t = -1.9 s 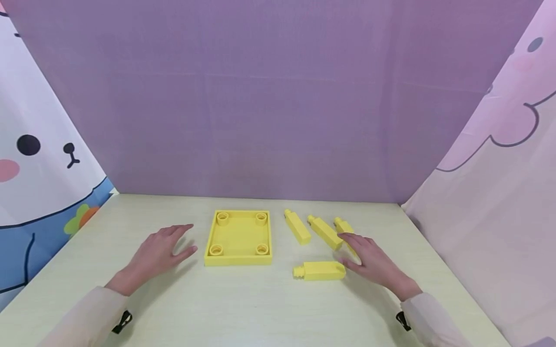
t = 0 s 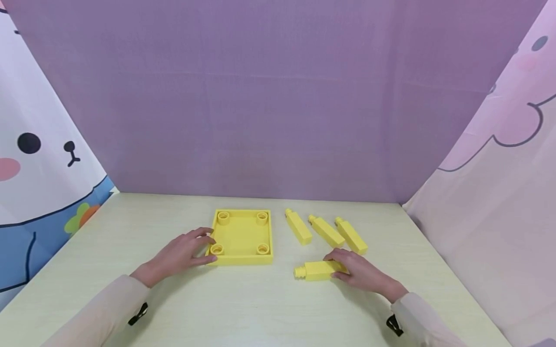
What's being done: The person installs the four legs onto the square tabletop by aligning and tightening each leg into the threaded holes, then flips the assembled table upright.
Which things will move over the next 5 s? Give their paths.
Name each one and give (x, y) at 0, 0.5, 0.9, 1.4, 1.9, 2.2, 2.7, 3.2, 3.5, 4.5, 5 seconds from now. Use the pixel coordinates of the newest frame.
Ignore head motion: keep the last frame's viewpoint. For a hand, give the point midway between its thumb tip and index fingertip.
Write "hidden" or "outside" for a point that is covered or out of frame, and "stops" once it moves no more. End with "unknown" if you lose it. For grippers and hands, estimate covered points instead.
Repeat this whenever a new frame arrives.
yellow table leg: (321, 271) (322, 264) (323, 251) (319, 235) (308, 222) (301, 215) (289, 204) (282, 199) (279, 196) (274, 195) (269, 198)
right hand: (327, 270) (329, 264) (329, 251) (324, 236) (313, 221) (303, 212) (290, 200) (282, 190) (279, 187) (273, 185) (267, 188)

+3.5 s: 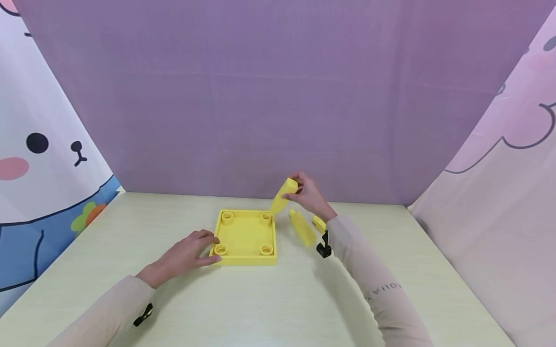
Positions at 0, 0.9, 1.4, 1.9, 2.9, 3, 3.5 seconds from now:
yellow table leg: (283, 197) (278, 196) (273, 199) (271, 202) (269, 203) (269, 203) hidden
right hand: (283, 188) (277, 186) (271, 189) (267, 191) stops

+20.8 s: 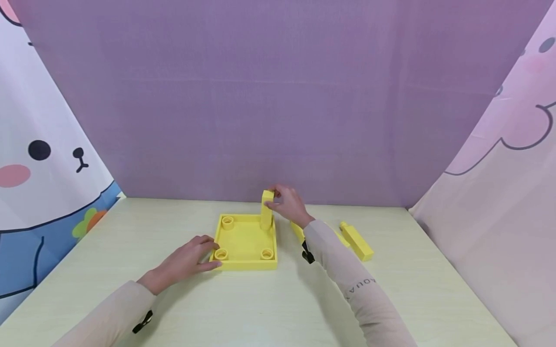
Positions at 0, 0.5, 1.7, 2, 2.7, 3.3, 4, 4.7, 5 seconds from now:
right hand: (264, 198) (264, 198) (272, 198) (279, 200) (293, 216) (303, 227) (307, 230) (306, 234) (306, 235)

